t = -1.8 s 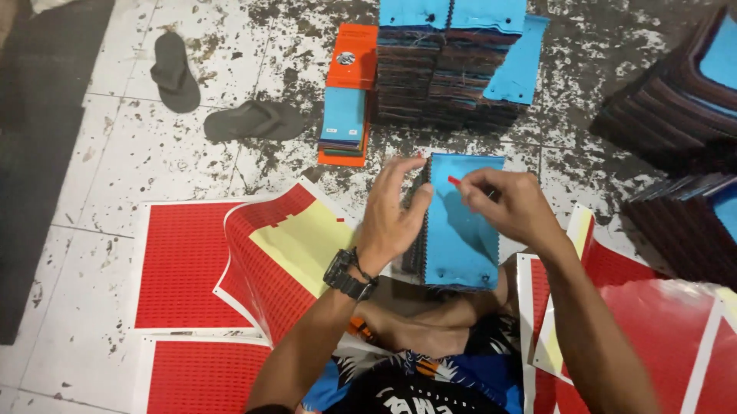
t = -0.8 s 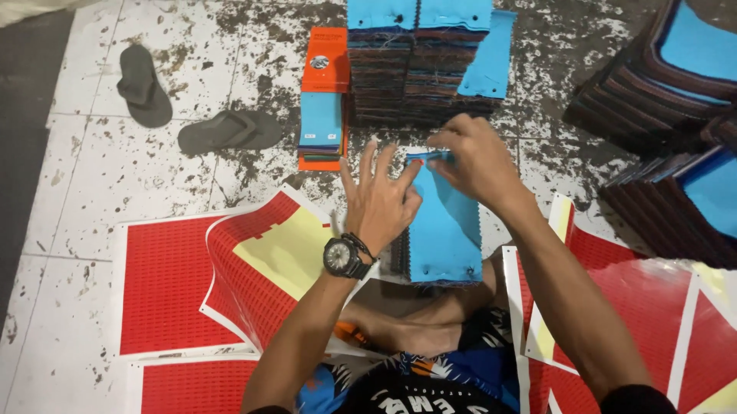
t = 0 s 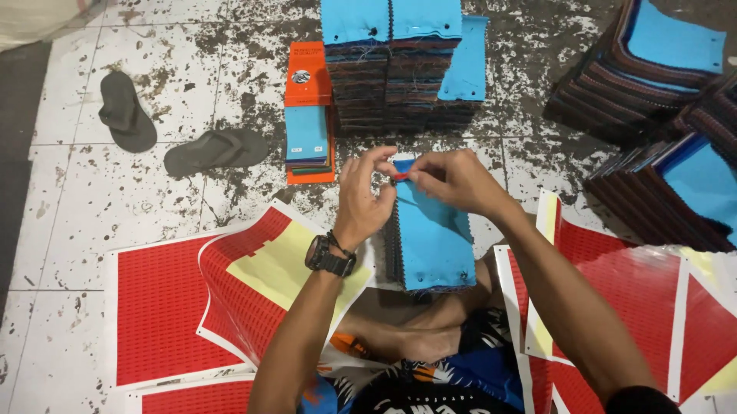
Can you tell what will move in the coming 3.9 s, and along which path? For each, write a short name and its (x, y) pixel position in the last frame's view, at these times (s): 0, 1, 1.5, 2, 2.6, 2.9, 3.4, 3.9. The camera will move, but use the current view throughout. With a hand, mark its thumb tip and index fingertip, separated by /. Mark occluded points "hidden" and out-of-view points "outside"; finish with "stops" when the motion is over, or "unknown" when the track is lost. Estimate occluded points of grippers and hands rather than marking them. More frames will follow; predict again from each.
left hand: (386, 185)/(395, 148) (379, 184)/(398, 170) (373, 183)/(385, 142) (365, 179)/(384, 161) (385, 181)/(401, 172) (369, 183)/(388, 153) (387, 177)/(397, 142) (369, 185)/(391, 172)
right hand: (411, 180)/(410, 178) (424, 165)/(419, 155) (416, 186)/(409, 179) (414, 176)/(412, 177) (425, 166)/(419, 150) (425, 160)/(428, 168) (423, 190)/(419, 188) (412, 175)/(410, 174)

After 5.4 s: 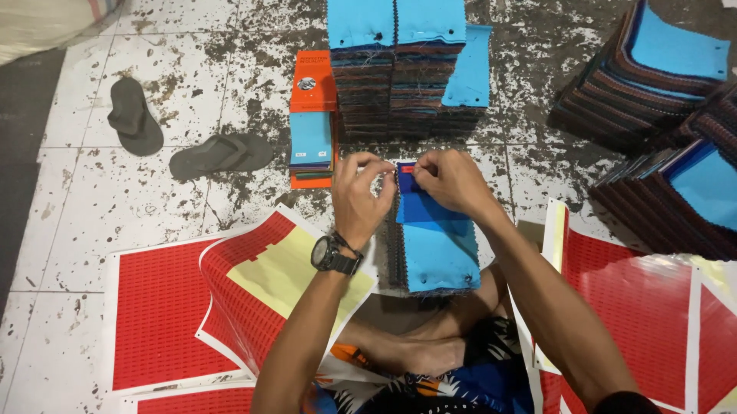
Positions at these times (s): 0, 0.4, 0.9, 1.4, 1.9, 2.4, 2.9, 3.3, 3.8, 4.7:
small red sticker: hidden hidden hidden hidden (391, 207) (396, 208) (403, 209) (416, 179) (409, 171) hidden
left hand: (386, 174)/(390, 170) (395, 187)/(405, 171) (386, 179)/(400, 168) (367, 168)/(374, 149) (393, 148)/(404, 132) (387, 142)/(389, 133) (406, 147)/(413, 130) (380, 150)/(381, 141) (383, 184)/(396, 175) (365, 162)/(371, 144)
right hand: (415, 176)/(415, 179) (419, 181)/(418, 178) (421, 167)/(428, 172) (426, 172)/(436, 176) (422, 206)/(413, 195) (421, 203)/(416, 200) (410, 212)/(405, 207) (430, 189)/(426, 190) (419, 173)/(417, 176) (425, 173)/(432, 180)

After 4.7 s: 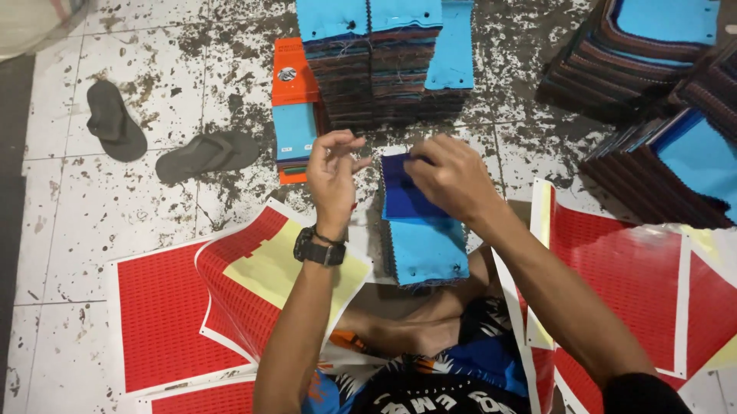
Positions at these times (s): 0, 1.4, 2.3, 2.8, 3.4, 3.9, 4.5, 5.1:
red sticker sheet: (608, 278) (608, 278) (608, 278) (608, 278) (608, 278) (608, 278) (608, 278) (624, 280)
small red sticker: (352, 207) (395, 164) hidden hidden hidden hidden hidden hidden
left hand: (348, 158)/(351, 140) (368, 174)/(380, 166) (369, 172)/(382, 162) (377, 186)/(392, 180) (379, 183)/(397, 178) (368, 197)/(364, 163) (377, 206)/(376, 172) (577, 295)/(596, 296)
right hand: (408, 165)/(416, 171) (406, 165)/(404, 167) (423, 172)/(425, 172) (425, 217)/(410, 193) (450, 254)/(437, 245) (488, 235)/(479, 197) (471, 252)/(471, 212) (576, 311)/(572, 300)

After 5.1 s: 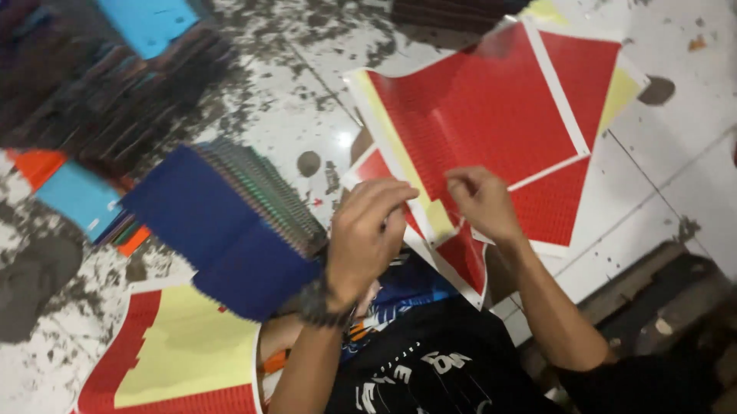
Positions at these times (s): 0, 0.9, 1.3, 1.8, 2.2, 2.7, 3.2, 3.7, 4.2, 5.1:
left hand: (402, 206)/(419, 194) (436, 216)/(430, 204) (424, 223)/(428, 202) (427, 207)/(403, 185) (422, 224)/(416, 184) (419, 202)/(384, 173) (425, 215)/(433, 167) (416, 199)/(389, 168) (419, 199)/(400, 160) (407, 206)/(386, 149)
right hand: (451, 185)/(445, 175) (444, 221)/(440, 208) (423, 213)/(432, 202) (433, 211)/(441, 192) (424, 206)/(430, 201) (439, 197)/(450, 179) (430, 203)/(435, 196) (429, 202)/(432, 182) (421, 197)/(429, 189) (414, 187)/(423, 183)

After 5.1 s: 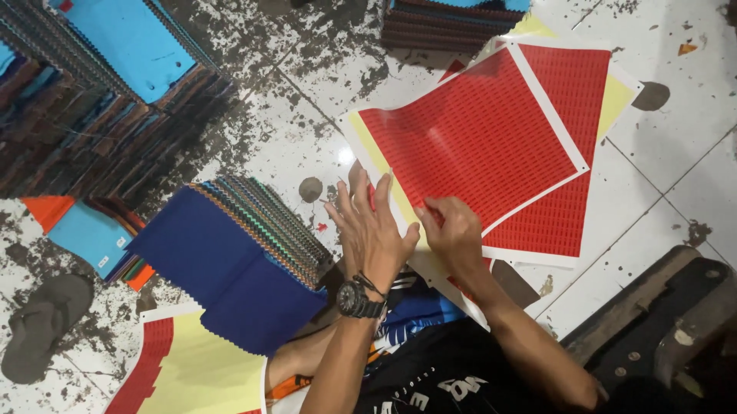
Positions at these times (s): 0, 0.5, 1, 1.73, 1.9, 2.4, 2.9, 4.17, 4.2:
red sticker sheet: (466, 144) (469, 147) (479, 156) stops
small red sticker: hidden hidden hidden (180, 293) (150, 309) (151, 304) (149, 249) hidden hidden
small red sticker: hidden hidden hidden (95, 274) (58, 301) (73, 303) hidden (128, 273) (126, 274)
small red sticker: hidden hidden hidden (49, 294) (22, 324) (43, 325) hidden hidden hidden
left hand: (411, 228)/(386, 175) (413, 230)/(389, 180) (389, 217)/(333, 190) (115, 322)/(186, 285) (81, 340)/(153, 307) (76, 339)/(155, 304) (148, 289)/(137, 273) (119, 291)/(88, 258) (121, 291)/(90, 259)
right hand: (417, 208)/(425, 203) (418, 210)/(425, 209) (426, 226)/(431, 221) (223, 254)/(210, 245) (172, 294)/(163, 295) (167, 289)/(170, 287) (161, 247)/(171, 244) (153, 272)/(143, 263) (149, 270)/(142, 264)

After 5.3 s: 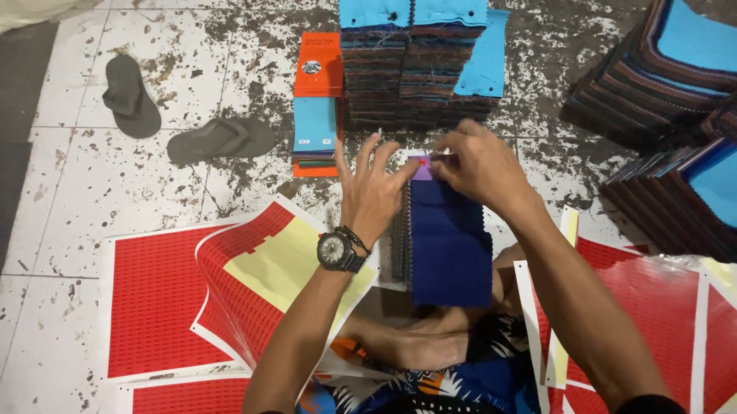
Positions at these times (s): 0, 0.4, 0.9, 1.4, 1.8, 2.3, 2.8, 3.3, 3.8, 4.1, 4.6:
small red sticker: hidden (393, 145) (422, 178) (422, 163) (424, 165) hidden hidden hidden hidden hidden hidden
small red sticker: hidden hidden hidden hidden hidden (402, 159) (424, 174) (419, 166) (418, 164) hidden hidden
small red sticker: hidden hidden hidden hidden hidden (386, 201) hidden hidden hidden (395, 195) (417, 189)
left hand: (393, 171)/(413, 167) (378, 169)/(387, 135) (398, 183)/(414, 138) (382, 183)/(407, 166) (394, 175)/(412, 169) (384, 163)/(388, 136) (397, 170)/(409, 141) (393, 178)/(411, 168) (381, 166)/(401, 150) (391, 162)/(403, 144) (410, 136)/(440, 122)
right hand: (436, 170)/(438, 154) (443, 160)/(446, 167) (435, 186)/(430, 182) (431, 171)/(430, 173) (436, 169)/(439, 157) (456, 199)/(450, 186) (435, 182)/(431, 183) (425, 169)/(424, 172) (432, 168)/(440, 165) (441, 166)/(452, 175) (426, 196)/(420, 189)

